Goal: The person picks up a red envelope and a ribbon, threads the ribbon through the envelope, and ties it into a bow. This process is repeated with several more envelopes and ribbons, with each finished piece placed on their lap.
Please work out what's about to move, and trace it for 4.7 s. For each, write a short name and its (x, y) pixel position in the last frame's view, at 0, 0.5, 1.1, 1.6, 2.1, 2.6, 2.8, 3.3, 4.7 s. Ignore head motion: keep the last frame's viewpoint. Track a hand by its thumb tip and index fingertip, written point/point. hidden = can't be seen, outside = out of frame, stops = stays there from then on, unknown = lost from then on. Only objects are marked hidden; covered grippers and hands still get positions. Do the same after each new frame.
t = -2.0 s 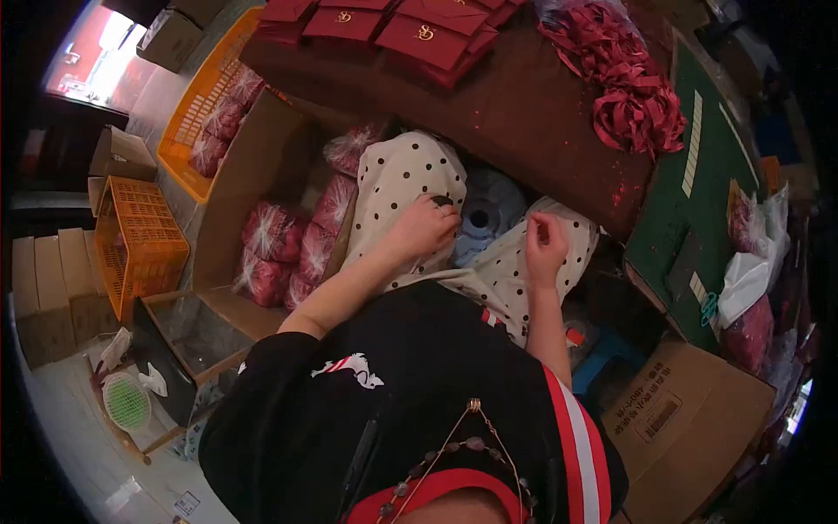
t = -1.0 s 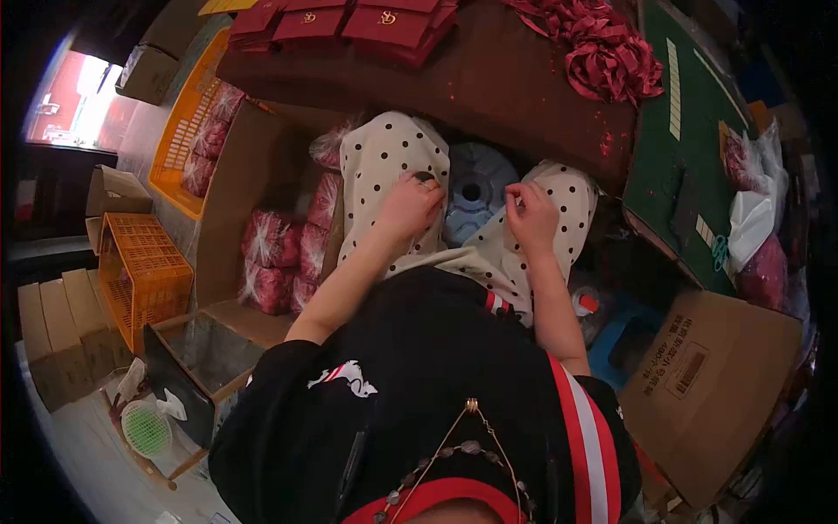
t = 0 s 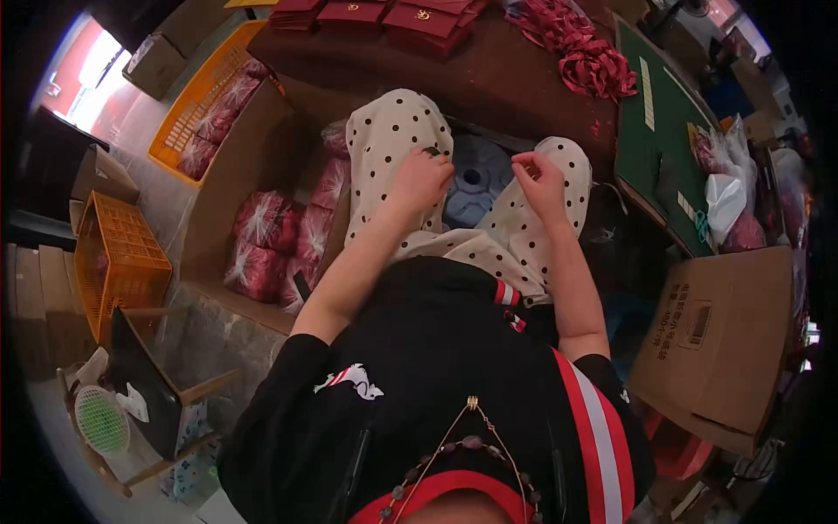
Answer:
red paper envelope with gold logo: (426, 16) (426, 16) (426, 16) (426, 16) (426, 16) (426, 16) (426, 16) (426, 16) outside
left hand: (448, 179)/(450, 172) (465, 219)/(474, 202) (457, 219)/(457, 205) (471, 228)/(471, 187) (468, 238)/(467, 214) (475, 248)/(471, 243) (474, 243)/(471, 234) (459, 157)/(463, 141) outside
right hand: (515, 165)/(515, 160) (550, 150)/(549, 145) (555, 154)/(555, 150) (547, 155)/(547, 150) (537, 154)/(536, 148) (542, 154)/(542, 150) (542, 152)/(542, 149) (582, 105)/(583, 98) (605, 82)/(608, 79)

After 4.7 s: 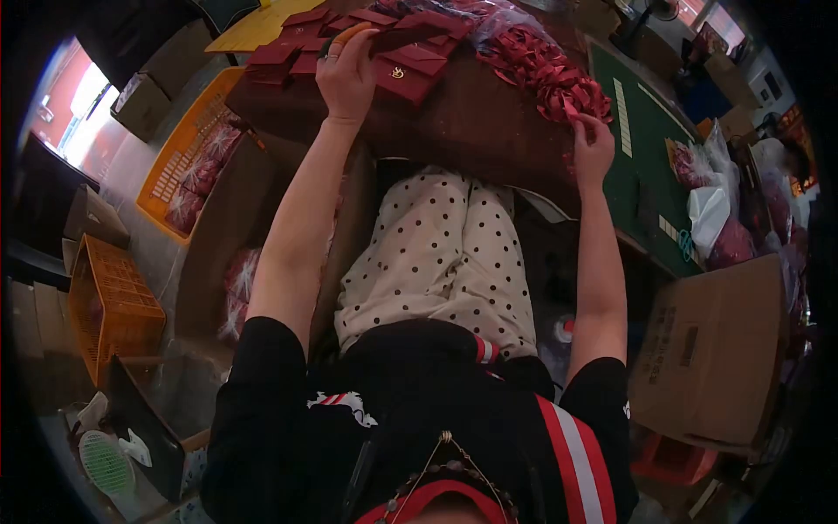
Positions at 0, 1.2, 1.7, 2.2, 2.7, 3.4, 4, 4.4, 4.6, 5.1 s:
red paper envelope with gold logo: (409, 34) (454, 279) (447, 282) (442, 285) (445, 291) (449, 291) (453, 294) (459, 288) (460, 287) (450, 272)
red satin ribbon: (572, 113) (522, 292) (519, 290) (511, 283) (509, 280) (513, 278) (449, 264) (460, 261) (464, 262) (452, 254)
orange-handled threading tool: (348, 34) (416, 239) (419, 245) (422, 250) (425, 255) hidden hidden hidden hidden hidden
left hand: (366, 43)/(371, 30) (446, 261)/(438, 237) (437, 261)/(425, 244) (432, 264)/(426, 252) (436, 262)/(434, 242) (433, 259)/(439, 253) (388, 241)/(388, 232) (439, 312)/(414, 282) (437, 308)/(414, 280) (427, 281)/(414, 263)
right hand: (578, 121)/(581, 117) (466, 256)/(464, 249) (462, 252)/(456, 240) (449, 260)/(450, 255) (446, 260)/(452, 257) (445, 264)/(452, 264) (446, 278)/(451, 253) (523, 242)/(534, 258) (514, 261)/(520, 283) (481, 243)/(469, 232)

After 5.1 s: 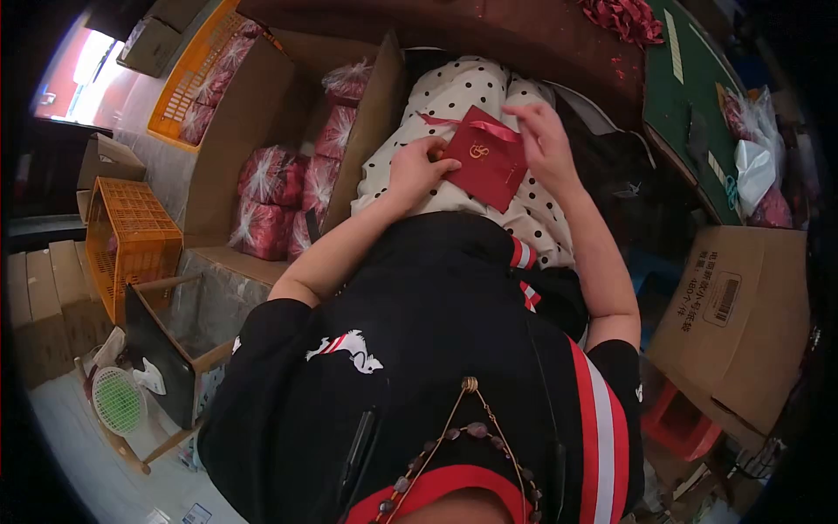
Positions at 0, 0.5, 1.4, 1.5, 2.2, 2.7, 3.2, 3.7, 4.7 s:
red paper envelope with gold logo: (484, 159) (487, 151) (489, 147) (493, 148) (487, 155) (474, 158) (477, 157) (470, 154) (469, 128)
red satin ribbon: (488, 128) (467, 129) (459, 129) (459, 128) (439, 127) (429, 135) (443, 138) (404, 142) (432, 177)
orange-handled threading tool: hidden (437, 156) hidden hidden (433, 137) (355, 105) (351, 107) (348, 109) hidden
left hand: (457, 167)/(444, 148) (446, 166)/(442, 149) (438, 166)/(449, 148) (439, 166)/(448, 151) (446, 161)/(447, 157) (376, 130)/(376, 127) (442, 170)/(446, 159) (356, 136)/(359, 132) (436, 126)/(440, 121)
right hand: (522, 123)/(508, 109) (464, 161)/(469, 159) (459, 165)/(463, 161) (465, 164)/(467, 161) (462, 190)/(472, 120) (463, 197)/(474, 126) (462, 197)/(476, 126) (463, 193)/(480, 125) (606, 16)/(639, 0)

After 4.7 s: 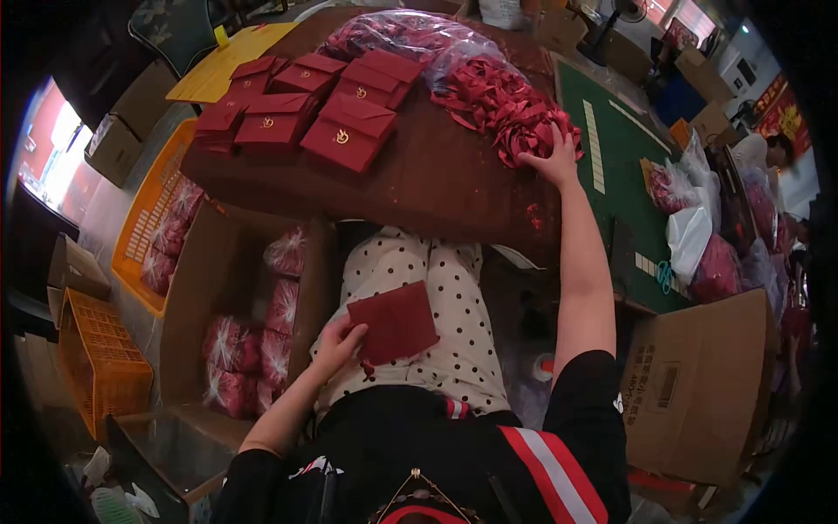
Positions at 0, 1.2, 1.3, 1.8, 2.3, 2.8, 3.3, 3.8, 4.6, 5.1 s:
red paper envelope with gold logo: (394, 322) (397, 336) (399, 335) (399, 333) (394, 334) (390, 341) (389, 344) (390, 350) stops
red satin ribbon: hidden (514, 214) (514, 217) (545, 133) (557, 268) (463, 345) (460, 346) (458, 344) (467, 342) (399, 325)
orange-handled threading tool: hidden (350, 299) (352, 309) (355, 313) (358, 317) (360, 321) (366, 324) (372, 328) (351, 307) (340, 319)
left hand: (364, 327)/(368, 317) (386, 326)/(367, 297) (388, 335)/(366, 308) (387, 339)/(362, 309) (374, 331)/(364, 313) (375, 333)/(370, 316) (376, 332)/(369, 309) (378, 336)/(374, 312) (365, 326)/(364, 319) (383, 357)/(368, 342)
right hand: (520, 155)/(555, 121) (513, 221)/(520, 208) (507, 227)/(517, 214) (577, 132)/(581, 128) (575, 222)/(576, 201) (390, 320)/(391, 312) (385, 321)/(388, 316) (382, 324)/(385, 318) (391, 334)/(393, 309) (415, 317)/(424, 293)

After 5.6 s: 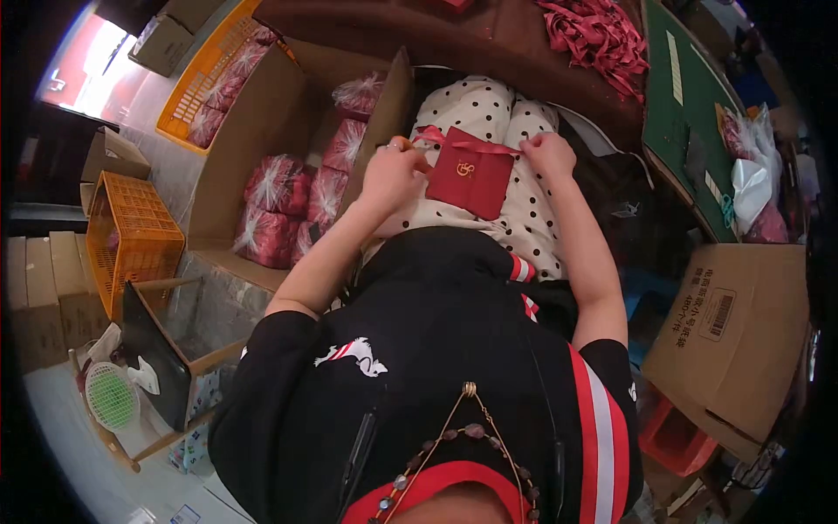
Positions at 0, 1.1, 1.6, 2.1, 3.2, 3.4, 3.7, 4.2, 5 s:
red paper envelope with gold logo: (470, 174) (465, 163) (463, 160) (457, 159) (471, 168) (457, 173) (474, 172) (464, 172) (515, 162)
red satin ribbon: (479, 147) (457, 147) (454, 146) (434, 140) (429, 137) (427, 135) (424, 159) (408, 169) (429, 183)
orange-handled threading tool: (405, 143) (431, 177) (434, 181) (428, 153) hidden hidden hidden hidden outside
left hand: (414, 171)/(423, 167) (442, 195)/(432, 174) (431, 185)/(436, 172) (432, 184)/(439, 173) (425, 177)/(428, 170) (419, 181)/(420, 170) (389, 152)/(393, 151) (372, 167)/(372, 167) (448, 15)/outside
right hand: (518, 139)/(531, 148) (449, 186)/(457, 183) (448, 185)/(452, 181) (446, 187)/(452, 182) (454, 208)/(470, 128) (451, 204)/(470, 127) (470, 199)/(491, 120) (478, 213)/(480, 137) (568, 65)/(570, 55)

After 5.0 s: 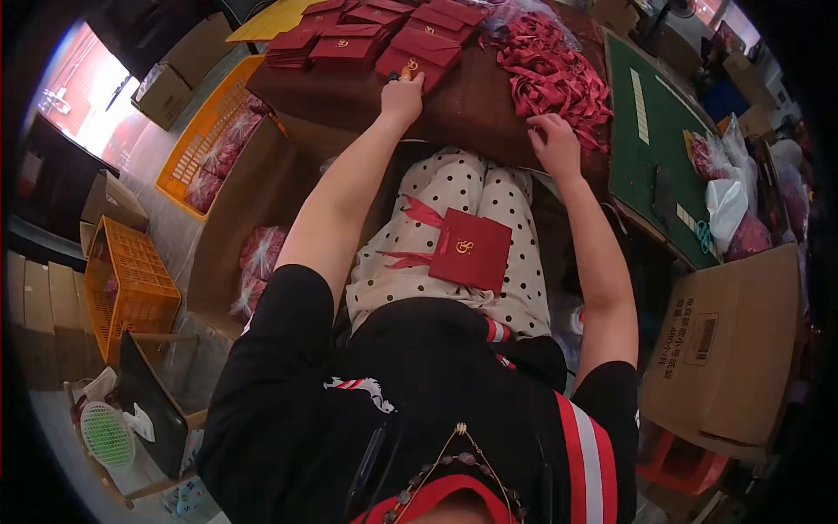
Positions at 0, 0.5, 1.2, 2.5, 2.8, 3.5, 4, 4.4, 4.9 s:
red paper envelope with gold logo: (419, 58) (418, 44) (446, 69) (446, 261) (452, 264) (460, 264) (455, 262) (459, 259) (460, 257)
red satin ribbon: hidden (549, 107) (592, 41) (516, 256) (519, 255) (521, 254) (451, 242) (433, 233) (477, 239)
orange-handled threading tool: (406, 72) (374, 37) (381, 68) (421, 230) (427, 238) (421, 226) (417, 219) (369, 201) hidden
left hand: (421, 91)/(422, 72) (397, 49)/(398, 45) (395, 89)/(402, 75) (431, 239)/(428, 221) (436, 244)/(434, 226) (439, 240)/(443, 227) (424, 240)/(427, 235) (394, 223)/(385, 200) (433, 281)/(414, 256)
right hand: (530, 131)/(532, 121) (537, 124)/(534, 121) (618, 32)/(618, 29) (443, 227)/(447, 221) (445, 231)/(450, 225) (450, 234)/(458, 226) (442, 273)/(452, 223) (452, 257)/(466, 208) (509, 235)/(526, 246)

